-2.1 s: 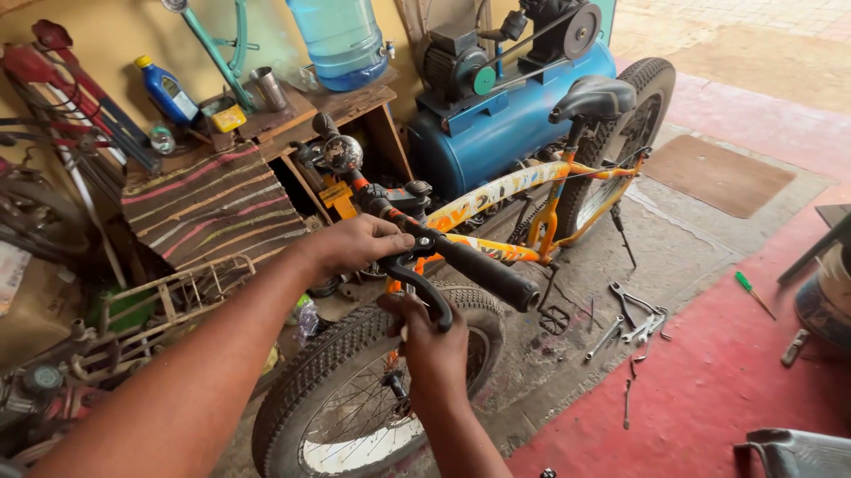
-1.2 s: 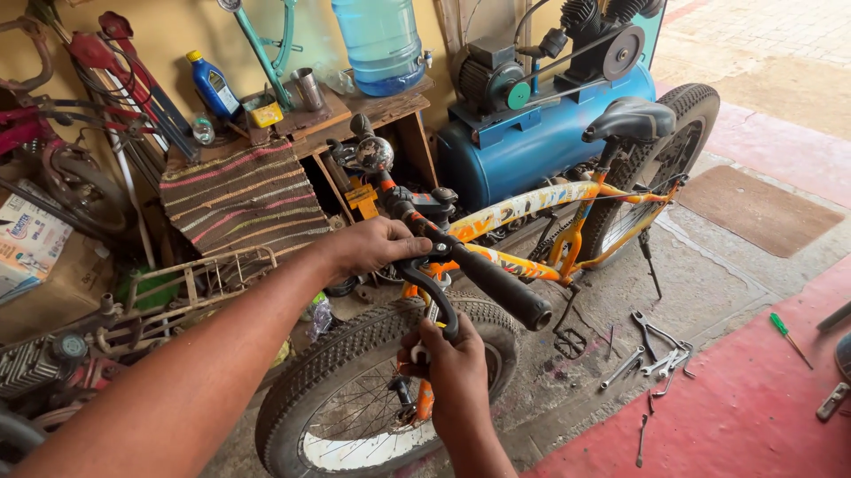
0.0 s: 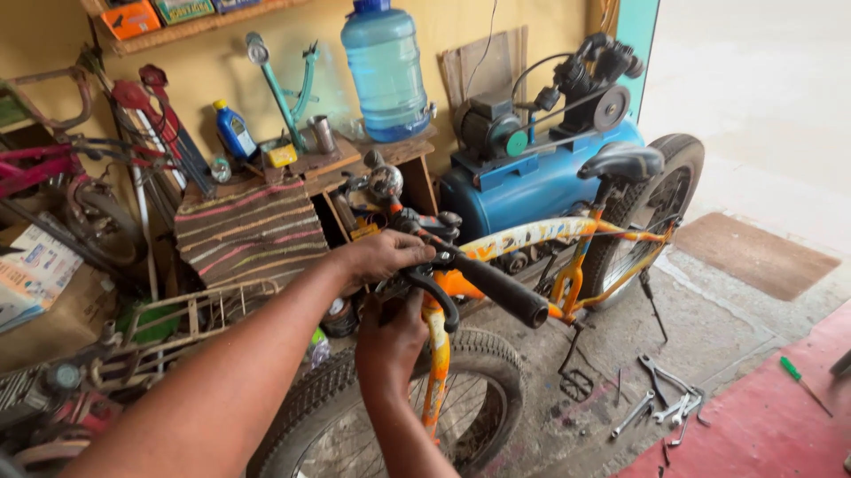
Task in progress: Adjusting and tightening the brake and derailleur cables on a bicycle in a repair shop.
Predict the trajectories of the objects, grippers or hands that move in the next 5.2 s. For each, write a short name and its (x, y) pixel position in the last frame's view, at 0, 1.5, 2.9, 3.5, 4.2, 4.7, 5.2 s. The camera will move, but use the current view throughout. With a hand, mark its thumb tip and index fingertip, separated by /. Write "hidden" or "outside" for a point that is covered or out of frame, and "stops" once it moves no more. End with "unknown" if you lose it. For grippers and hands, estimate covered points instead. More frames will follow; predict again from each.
orange fat-tire bicycle: (495, 266) (491, 259) (438, 243) (466, 239) (471, 235) (481, 231) (448, 220)
small silver open-end wrench: (386, 295) (402, 322) (451, 360) (504, 400) (529, 329) (567, 344) (458, 347)
left hand: (435, 255)/(436, 265) (422, 247)/(421, 257) (460, 291)/(471, 263) (516, 306)/(549, 271) (547, 280)/(591, 276) (545, 288)/(610, 290) (464, 256)/(503, 255)
right hand: (372, 297)/(391, 294) (391, 313)/(394, 303) (433, 355)/(440, 349) (485, 376)/(504, 371) (509, 326)/(524, 325) (554, 337)/(561, 339) (459, 342)/(465, 337)

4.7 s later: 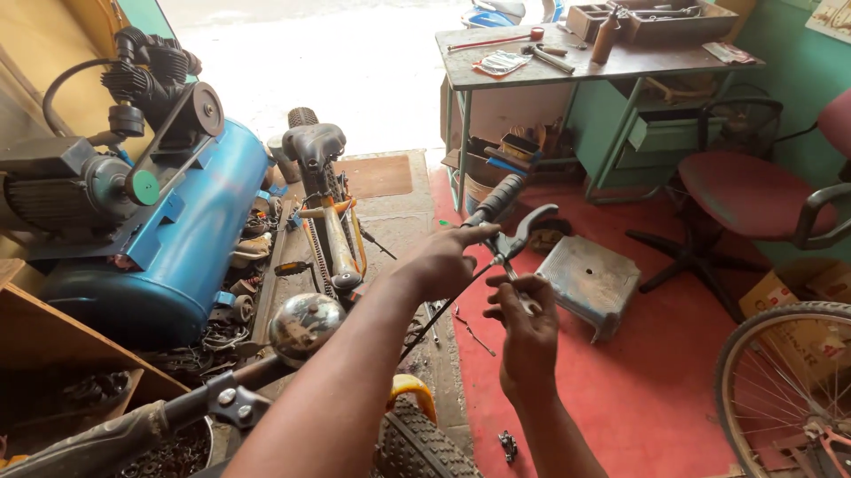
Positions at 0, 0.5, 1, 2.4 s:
orange fat-tire bicycle: (343, 272) (321, 286) (311, 290) (319, 298)
small silver open-end wrench: (517, 283) (466, 374) (412, 337) (397, 365)
left hand: (461, 264)/(495, 227) (390, 299)/(411, 268) (376, 325)/(366, 309) (382, 351)/(368, 322)
right hand: (505, 288)/(508, 285) (464, 369)/(457, 361) (433, 330)/(419, 336) (428, 354)/(414, 369)

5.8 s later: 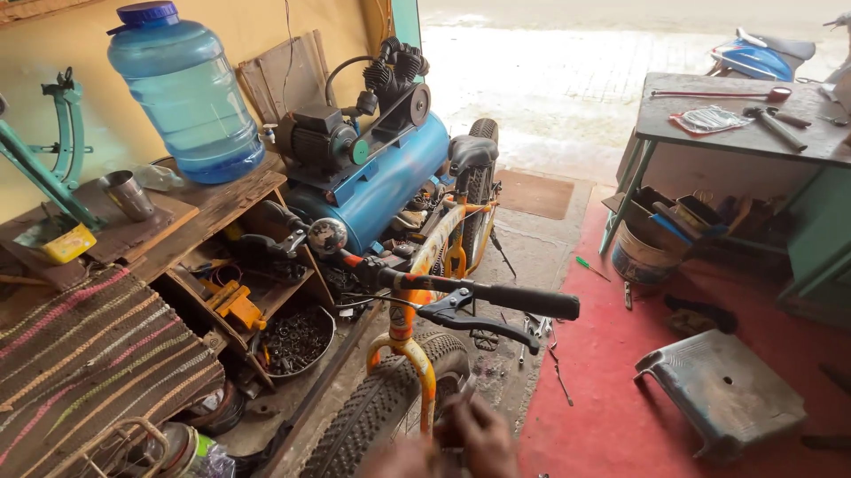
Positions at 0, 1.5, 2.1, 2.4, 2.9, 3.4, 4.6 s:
orange fat-tire bicycle: (423, 272) (427, 274) (427, 277) (427, 274) (440, 279) (444, 288) (468, 262)
small silver open-end wrench: (465, 394) (466, 363) (476, 397) (494, 375) (523, 363) (465, 401) (399, 385)
right hand: (458, 404)/(445, 407) (464, 367)/(454, 361) (469, 376)/(459, 387) (492, 373)/(489, 382) (532, 358)/(514, 354) (503, 418)/(473, 403) (465, 323)/(425, 296)

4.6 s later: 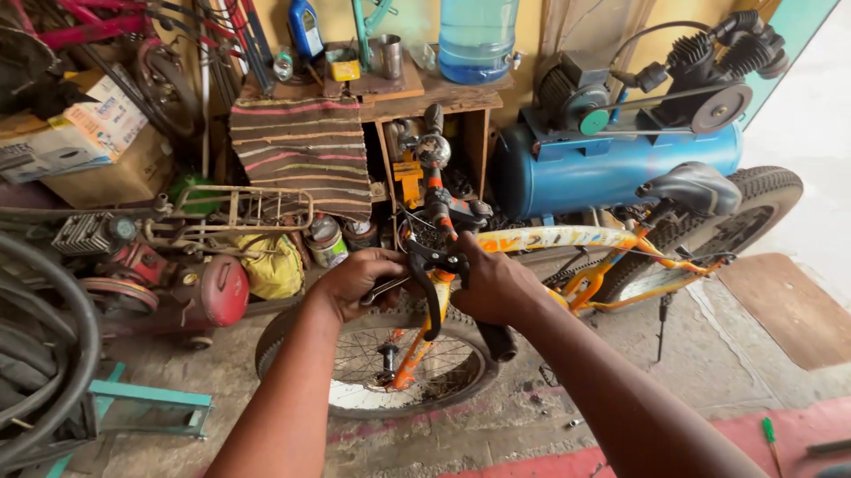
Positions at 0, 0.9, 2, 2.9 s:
orange fat-tire bicycle: (512, 255) (498, 263) (485, 265) (504, 260)
small silver open-end wrench: (383, 288) (377, 281) hidden (561, 364)
left hand: (401, 271)/(416, 270) (382, 227)/(415, 256) (361, 327)/(375, 321) (443, 313)/(479, 312)
right hand: (460, 296)/(455, 250) (454, 311)/(429, 258) (430, 313)/(448, 264) (566, 378)/(545, 383)

